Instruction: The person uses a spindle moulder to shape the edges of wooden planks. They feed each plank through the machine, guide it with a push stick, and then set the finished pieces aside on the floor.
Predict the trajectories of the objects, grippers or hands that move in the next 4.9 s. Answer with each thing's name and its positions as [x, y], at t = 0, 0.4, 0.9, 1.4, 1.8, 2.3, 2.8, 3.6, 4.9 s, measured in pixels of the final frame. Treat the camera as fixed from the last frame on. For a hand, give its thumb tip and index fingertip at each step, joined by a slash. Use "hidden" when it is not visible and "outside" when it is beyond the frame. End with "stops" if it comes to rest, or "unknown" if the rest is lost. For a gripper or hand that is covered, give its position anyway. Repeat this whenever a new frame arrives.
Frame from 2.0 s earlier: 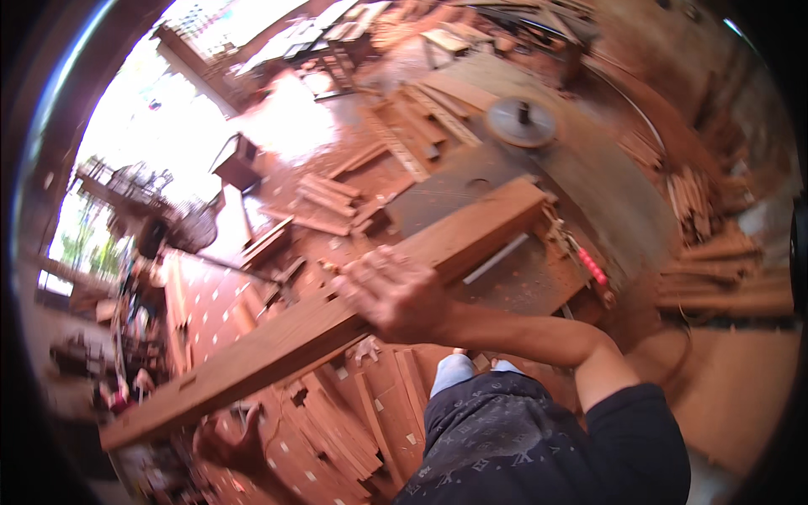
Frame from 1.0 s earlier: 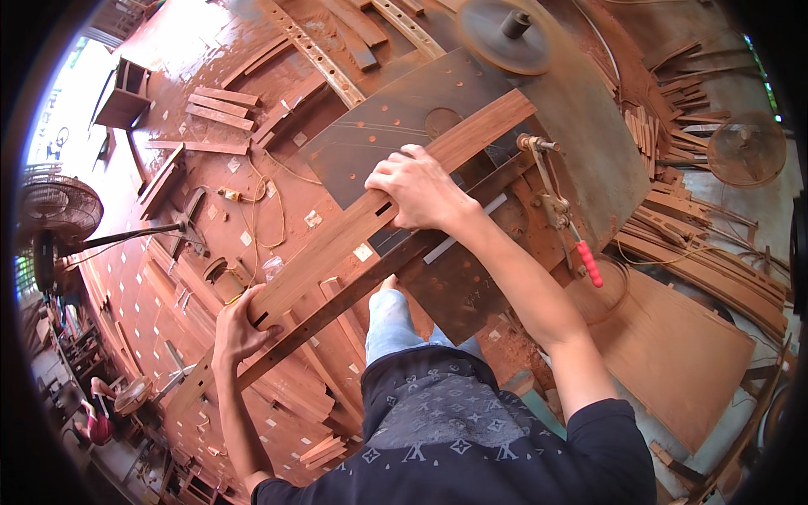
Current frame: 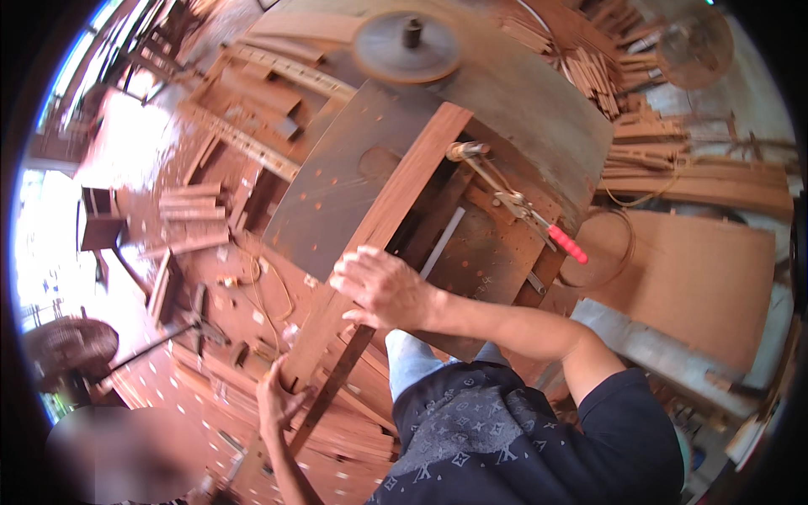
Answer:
long wooden plank with mortises: [338, 303] [340, 272] [335, 274] [329, 284] [345, 278] [345, 286] [339, 296] [343, 299] [334, 301]
toggle clamp with red handle: [520, 208] [520, 208] [520, 208] [509, 209] [519, 206] [519, 206] [519, 206] [519, 206] [492, 195]
left hand: [313, 390]/[287, 356] [320, 388]/[290, 356] [313, 390]/[284, 357] [320, 387]/[288, 352] [316, 388]/[287, 359] [324, 390]/[296, 362] [321, 393]/[293, 367] [322, 397]/[295, 372] [394, 254]/[358, 225]
right hand: [349, 319]/[339, 284] [371, 267]/[362, 221] [374, 253]/[367, 214] [528, 244]/[540, 237] [389, 229]/[373, 211] [389, 226]/[379, 220] [378, 234]/[371, 225] [385, 222]/[378, 218] [518, 234]/[518, 238]

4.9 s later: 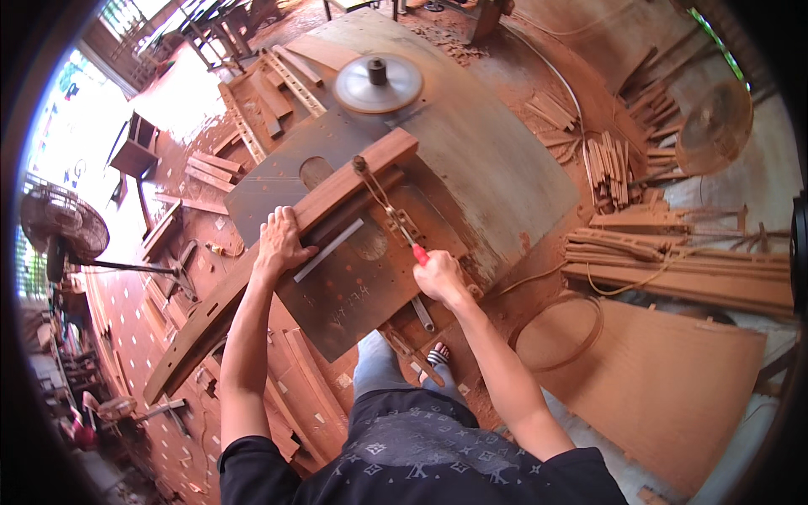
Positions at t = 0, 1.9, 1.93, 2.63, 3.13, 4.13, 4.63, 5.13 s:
long wooden plank with mortises: [252, 265] [227, 272] [229, 269] [229, 264] stops
toggle clamp with red handle: [398, 221] [380, 204] [381, 203] [378, 197] stops
sliding metal table with fence: [335, 246] [313, 218] [314, 217] [313, 214] stops
left hand: [313, 250]/[292, 217] [300, 239]/[264, 203] [300, 238]/[264, 202] [294, 235]/[260, 197] stops
right hand: [419, 266]/[424, 272] [397, 238]/[402, 242] [397, 236]/[402, 241] [391, 232]/[395, 238] stops

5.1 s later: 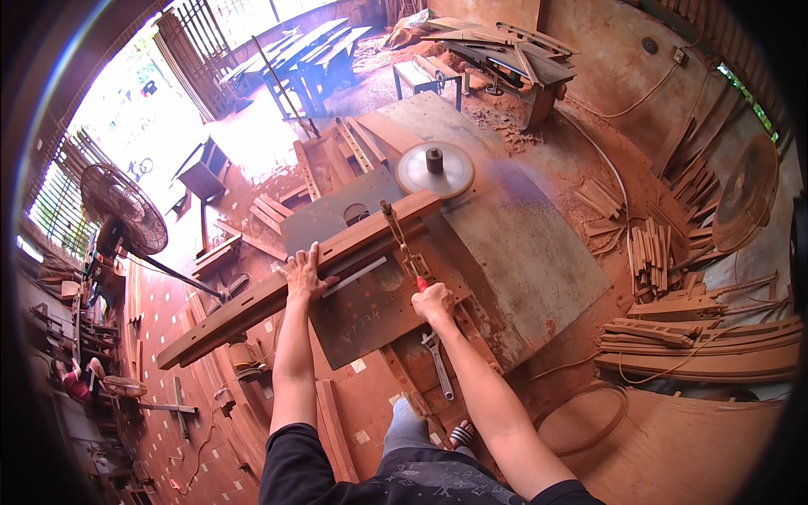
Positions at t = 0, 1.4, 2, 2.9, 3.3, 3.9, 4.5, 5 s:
long wooden plank with mortises: [273, 292] [281, 319] [274, 300] [271, 295] [270, 292] [275, 284] stops
toggle clamp with red handle: [413, 263] [432, 290] [420, 269] [410, 261] [409, 262] [406, 260] [405, 261] [399, 256]
sliding metal table with fence: [355, 270] [371, 295] [359, 277] [353, 270] stops
left hand: [336, 281]/[314, 243] [349, 306]/[323, 266] [340, 288]/[317, 250] unknown
right hand: [421, 293]/[426, 299] [440, 322]/[444, 327] [429, 302]/[432, 308] [418, 292]/[420, 296] [417, 293]/[421, 298] [413, 291]/[417, 299] [411, 291]/[415, 297] [404, 281]/[411, 293]

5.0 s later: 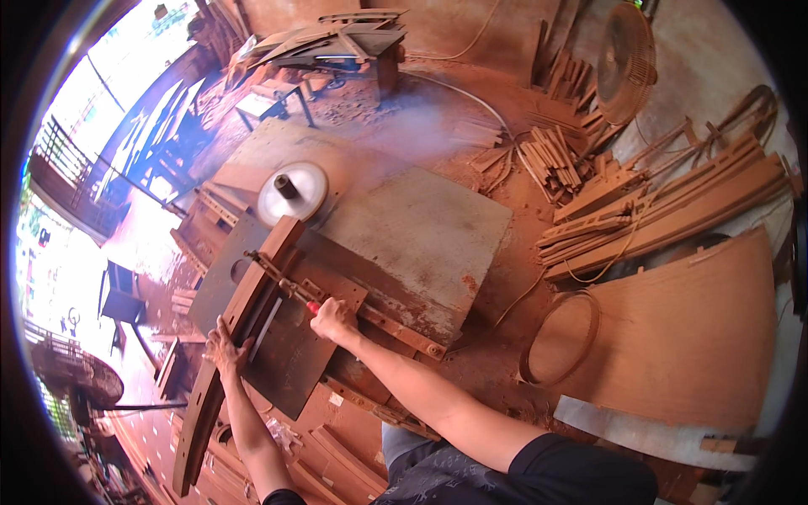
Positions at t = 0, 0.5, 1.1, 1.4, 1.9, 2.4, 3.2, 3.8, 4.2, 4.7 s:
long wooden plank with mortises: [212, 369] [212, 368] [232, 395] [222, 382] [215, 374] stops
toggle clamp with red handle: [297, 292] [296, 291] [330, 312] [316, 302] [307, 288] [306, 289] [308, 286] [309, 287] [304, 288] [302, 288]
sliding metal table with fence: [265, 322] [264, 318] [289, 342] [277, 330] [267, 319] stops
left hand: [250, 344]/[218, 317] [248, 344]/[216, 316] [275, 364]/[237, 337] [265, 352]/[229, 327] [256, 339]/[221, 315] stops
right hand: [313, 312]/[326, 319] [314, 316]/[322, 318] [349, 334]/[360, 340] [339, 327]/[346, 329] [325, 312]/[333, 314] [326, 313]/[334, 316] [328, 310]/[337, 310] [326, 311]/[336, 310] [324, 311]/[333, 312] [322, 310]/[329, 313]

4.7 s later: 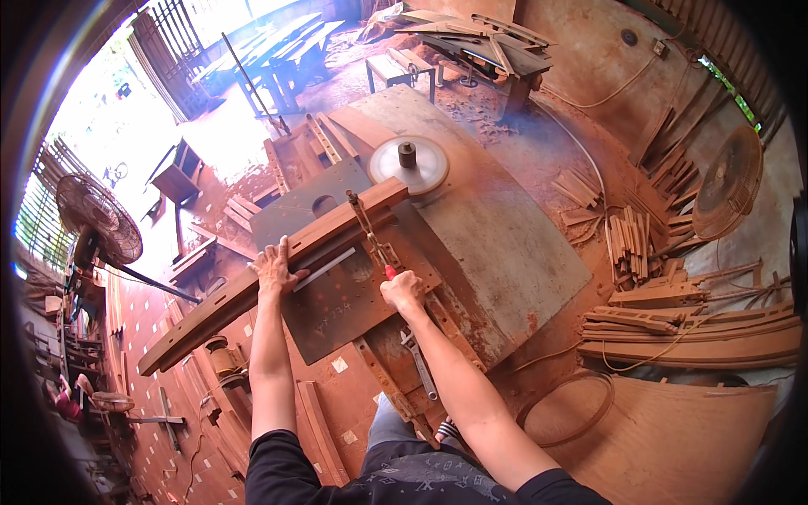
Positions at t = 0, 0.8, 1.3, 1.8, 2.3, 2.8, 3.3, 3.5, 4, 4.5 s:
long wooden plank with mortises: [246, 290] [246, 287] [253, 317] [246, 294] [245, 289] [247, 286] [247, 284] [247, 282] [247, 280] [245, 275]
toggle clamp with red handle: [381, 252] [384, 251] [402, 282] [388, 257] [383, 251] [381, 252] [379, 249] [379, 247] [377, 244] [372, 238]
sliding metal table with fence: [324, 263] [327, 261] [339, 289] [328, 266] [326, 261] [325, 261] [324, 259] [324, 257] [323, 255] [319, 249]
left hand: [306, 275]/[283, 236] [308, 274]/[285, 236] [321, 300]/[294, 260] [311, 279]/[286, 241] [308, 274]/[285, 236] [305, 272]/[283, 234] [304, 271]/[282, 232] [304, 270]/[282, 231] [303, 267]/[281, 228] [300, 262]/[279, 224]
right hand: [390, 281]/[395, 287] [393, 284]/[399, 289] [415, 311]/[420, 317] [398, 288]/[405, 293] [391, 281]/[397, 287] [389, 281]/[392, 289] [388, 278]/[392, 286] [386, 275]/[391, 285] [384, 273]/[390, 283] [381, 266]/[385, 275]

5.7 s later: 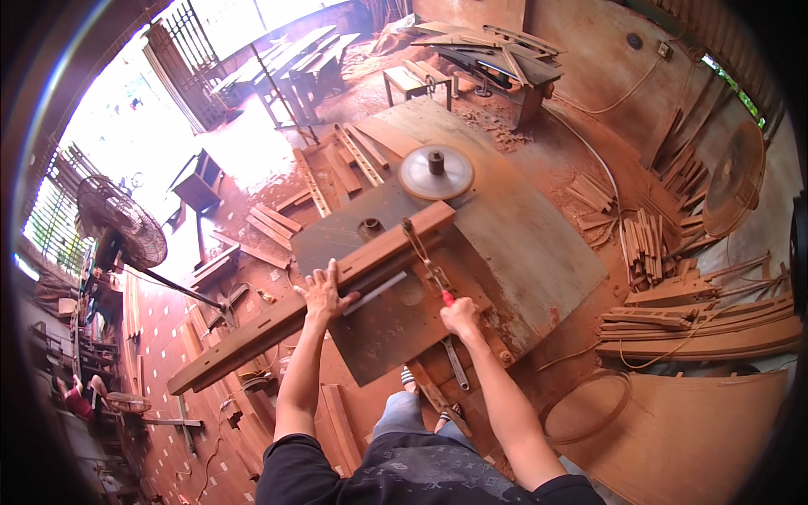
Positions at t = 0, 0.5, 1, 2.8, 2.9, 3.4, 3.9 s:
long wooden plank with mortises: [290, 313] [329, 319] [312, 312] [222, 300] [238, 303] [318, 299] [320, 299]
toggle clamp with red handle: [437, 276] [460, 297] [453, 291] stops
left hand: [358, 297]/[334, 260] [308, 319]/[305, 330] [273, 322]/[273, 336] [99, 347]/[114, 328] [125, 342]/[145, 331] [229, 319]/[246, 322] [239, 321]/[256, 338]
right hand: [449, 307]/[455, 312] [460, 321]/[475, 325] [471, 300]/[483, 308] [250, 289]/[246, 272] [276, 287]/[267, 273] [370, 289]/[363, 263] [372, 291]/[368, 265]

